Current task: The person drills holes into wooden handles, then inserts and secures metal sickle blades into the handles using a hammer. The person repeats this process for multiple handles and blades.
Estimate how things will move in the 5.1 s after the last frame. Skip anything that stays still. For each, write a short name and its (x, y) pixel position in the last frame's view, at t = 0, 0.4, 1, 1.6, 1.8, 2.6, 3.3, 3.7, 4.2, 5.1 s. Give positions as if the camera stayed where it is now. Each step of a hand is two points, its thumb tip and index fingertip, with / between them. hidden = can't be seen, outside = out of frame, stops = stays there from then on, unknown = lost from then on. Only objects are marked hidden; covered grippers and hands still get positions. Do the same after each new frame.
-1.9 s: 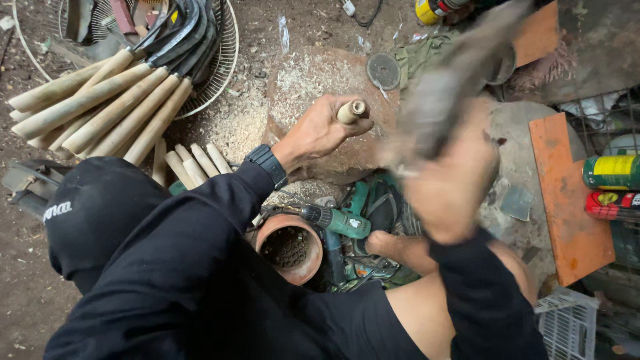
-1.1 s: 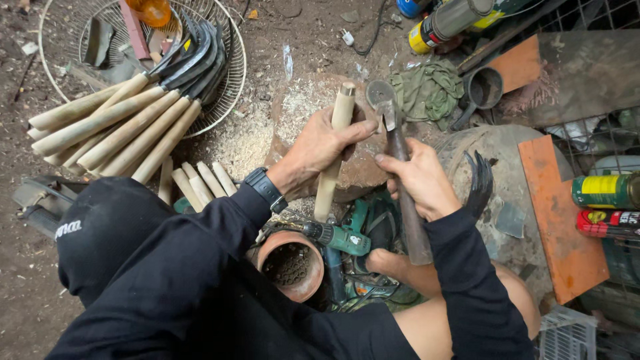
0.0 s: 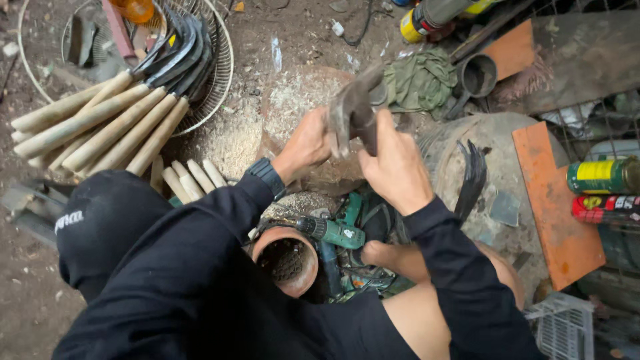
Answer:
claw hammer: (368, 130) (397, 153) (365, 168) (342, 152) stops
wooden handle with metal ferrule: (325, 149) (325, 150) (330, 152) (345, 154) (351, 177) (290, 95) (285, 106) (253, 78) (203, 44) (225, 76)
green electric drill: (338, 233) (338, 233) (338, 233) (338, 233) (338, 233) (330, 244) (332, 218) (323, 178) (380, 213) (346, 230)
left hand: (351, 132)/(350, 131) (363, 117)/(351, 122) (350, 105)/(352, 107) (321, 97)/(306, 57) (322, 164)/(345, 132) (280, 82)/(303, 92) (314, 114)/(297, 103) (285, 71)/(279, 72) (208, 24)/(214, 34) (209, 22)/(216, 44)
right hand: (370, 147)/(382, 119) (376, 144)/(383, 138) (355, 165)/(370, 147) (351, 154)/(338, 160) (355, 154)/(339, 171) (325, 237)/(332, 215) (333, 161)/(316, 175) (304, 230)/(320, 180) (369, 238)/(368, 210) (343, 258)/(347, 219)

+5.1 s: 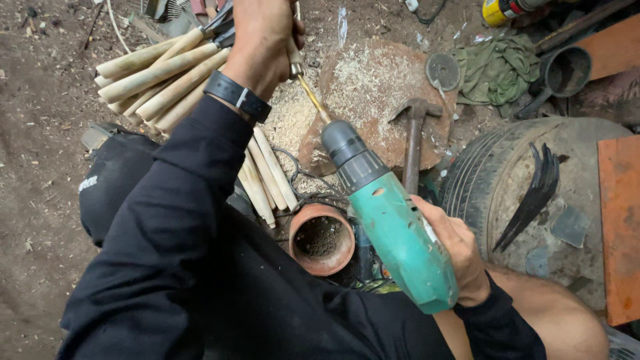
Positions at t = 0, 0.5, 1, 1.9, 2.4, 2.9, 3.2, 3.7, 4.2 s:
wooden handle with metal ferrule: (290, 42) (286, 33) (290, 41) (297, 39) (293, 35) (305, 45) (311, 50) stops
green electric drill: (393, 222) (384, 217) (384, 222) (413, 209) (390, 215) (426, 214) (411, 207) (399, 212) (401, 210)
left hand: outside/(286, 6) outside outside/(272, 5) outside/(287, 1) outside/(271, 1) unknown
right hand: (385, 250)/(398, 211) (377, 240)/(386, 208) (391, 240)/(390, 203) (393, 246)/(394, 227) (372, 248)/(379, 229) (398, 253)/(402, 214) (384, 247)/(388, 226) (377, 253)/(381, 232) (379, 252)/(382, 234)

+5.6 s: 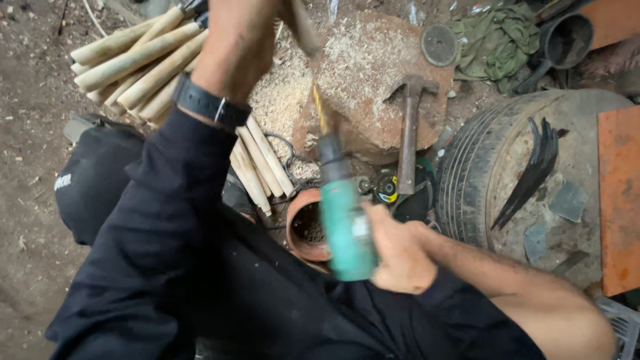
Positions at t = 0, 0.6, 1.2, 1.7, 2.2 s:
wooden handle with metal ferrule: hidden (319, 37) (368, 72) (375, 57) (373, 101)
green electric drill: (344, 215) (318, 236) (321, 229) stops
left hand: outside (318, 13)/outside (378, 90)/(385, 60) (368, 102)/(362, 81) (378, 82)/(387, 80)
right hand: (363, 253)/(364, 206) (357, 257)/(331, 226) (358, 255)/(335, 220) stops

